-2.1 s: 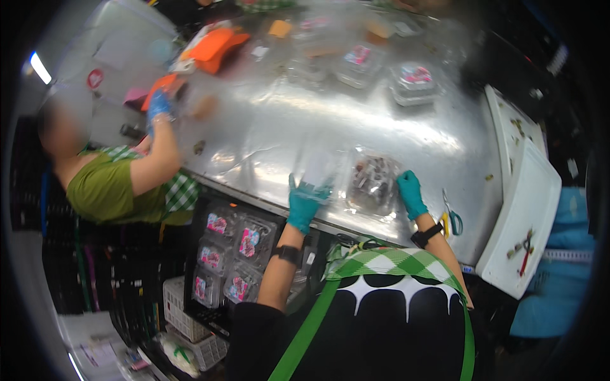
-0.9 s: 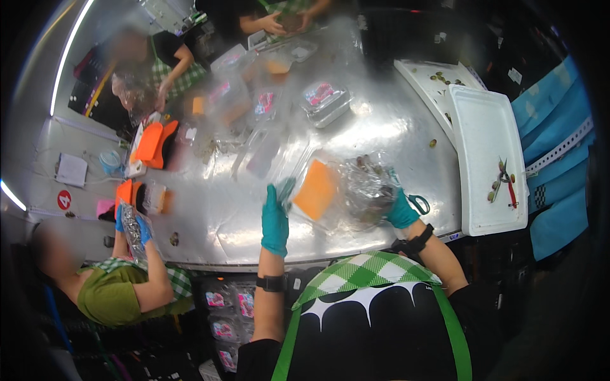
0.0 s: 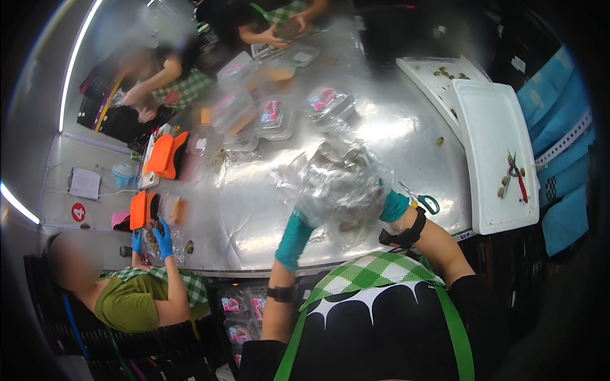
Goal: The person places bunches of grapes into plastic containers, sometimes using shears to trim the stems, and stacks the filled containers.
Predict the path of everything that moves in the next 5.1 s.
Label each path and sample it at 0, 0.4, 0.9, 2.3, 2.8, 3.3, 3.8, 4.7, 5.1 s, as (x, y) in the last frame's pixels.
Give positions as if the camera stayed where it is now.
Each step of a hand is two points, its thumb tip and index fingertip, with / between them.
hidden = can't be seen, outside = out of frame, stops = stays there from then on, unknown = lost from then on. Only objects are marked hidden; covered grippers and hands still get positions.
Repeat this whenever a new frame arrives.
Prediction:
bunch of red-green grapes: (341, 183) (306, 203) (302, 195) (279, 204) (287, 201) (304, 191) (313, 186) (377, 175) (404, 180)
clear plastic bag: (335, 181) (291, 204) (288, 202) (320, 192) (332, 192) (343, 191) (355, 186) (383, 184) (337, 146)
left hand: (304, 207)/(322, 201) (317, 217)/(325, 194) (304, 200)/(305, 176) (252, 218)/(266, 191) (260, 215)/(275, 191) (284, 203)/(305, 181) (284, 197)/(308, 175) (341, 152)/(324, 123) (291, 101)/(292, 103)
right hand: (360, 160)/(333, 160) (313, 175)/(302, 171) (292, 202)/(275, 162) (352, 218)/(345, 195) (347, 223)/(336, 219) (334, 216)/(317, 183) (346, 218)/(334, 164) (397, 161)/(370, 146) (418, 173)/(391, 154)

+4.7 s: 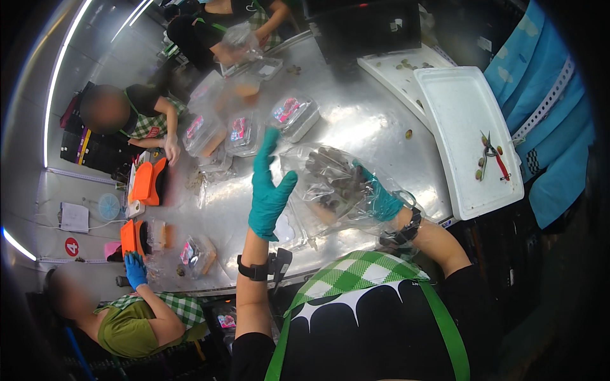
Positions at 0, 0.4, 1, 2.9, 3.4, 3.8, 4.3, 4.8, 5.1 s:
bunch of red-green grapes: (335, 181) (365, 180) (400, 172) (339, 189) (325, 195) (321, 191) (332, 193) (365, 176) (407, 151)
clear plastic bag: (341, 189) (291, 161) (283, 147) (272, 154) stops
left hand: (292, 165)/(272, 139) (245, 122)/(246, 123) (225, 166)/(231, 173) (313, 185)/(326, 177) (293, 191)/(317, 174) (308, 202)/(307, 176) (338, 203)/(307, 167) (343, 177)/(334, 150) (349, 145)/(348, 119)
right hand: (352, 164)/(324, 154) (377, 172)/(348, 158) (419, 160)/(392, 151) (345, 178)/(336, 159) (345, 170)/(336, 161) (329, 211)/(336, 157) (334, 221)/(344, 161) (383, 166)/(357, 165) (425, 143)/(392, 138)

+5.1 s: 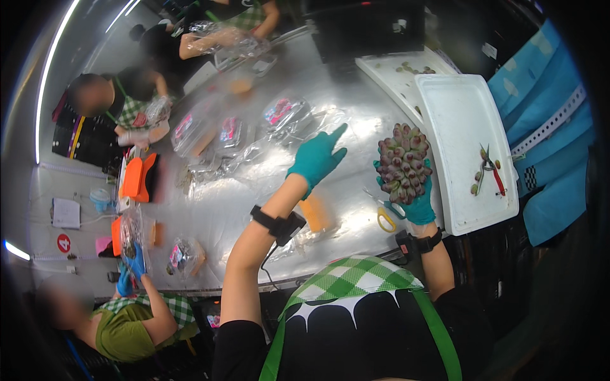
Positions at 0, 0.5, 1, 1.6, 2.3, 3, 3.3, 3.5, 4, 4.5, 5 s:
bunch of red-green grapes: (403, 164) (398, 159) (392, 167) (374, 190) (363, 167) (340, 142) (295, 175) (275, 190) (255, 202) (246, 203) (283, 199)
clear plastic bag: (267, 150) (267, 150) (296, 128) (342, 114) (359, 140) (340, 141) (342, 175) (330, 179) (302, 197) (323, 205) (296, 230)
left hand: (343, 152)/(344, 126) (360, 142)/(344, 141) (343, 149)/(348, 139) (331, 189)/(375, 163) (373, 243)/(410, 230) (288, 153)/(255, 126) (273, 185)/(300, 160) (255, 205)/(277, 178) (228, 223)/(240, 193) (220, 221)/(230, 192) (274, 244)/(300, 227)
right hand: (423, 157)/(389, 149) (417, 152)/(391, 143) (412, 159)/(384, 152) (399, 181)/(369, 179) (385, 161)/(356, 156) (358, 128)/(333, 124) (289, 193)/(288, 146) (271, 218)/(270, 172) (308, 251)/(281, 229) (322, 227)/(323, 174) (294, 292)/(267, 285)

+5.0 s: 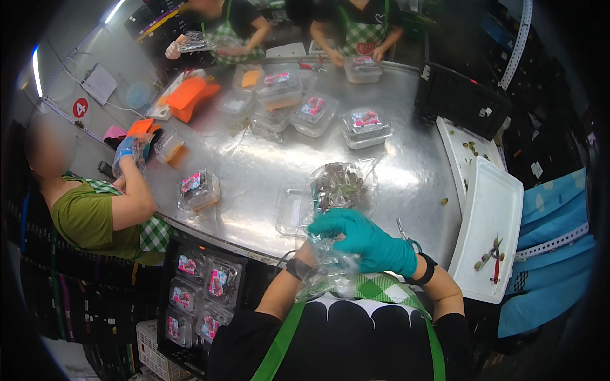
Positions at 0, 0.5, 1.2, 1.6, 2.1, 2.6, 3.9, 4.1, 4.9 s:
bunch of red-green grapes: (339, 189) (336, 179) (336, 217) (327, 216) (346, 217) (348, 223) (358, 215) (354, 215) (348, 221)
clear plastic bag: (338, 219) (342, 178) (341, 203) (333, 208) (348, 212) (351, 221) (358, 213) (354, 213) (348, 220)
clear clamshell container with orange pad: (319, 213) (319, 213) (319, 213) (319, 213) (319, 213) (319, 213) (356, 214) (353, 214) (347, 220)
left hand: (314, 220)/(342, 219) (298, 171)/(328, 155) (301, 200)/(308, 191) (301, 196)/(325, 194) (349, 198)/(335, 188) (356, 206)/(339, 193) (340, 219)/(342, 204) (344, 241)/(342, 218) (336, 253)/(340, 257)
right hand: (334, 265)/(322, 246) (392, 178)/(397, 159) (354, 199)/(336, 193) (349, 198)/(350, 198) (358, 205)/(362, 202) (433, 201)/(436, 197) (391, 197)/(383, 201) (391, 203)/(384, 207) (379, 224)/(375, 223)

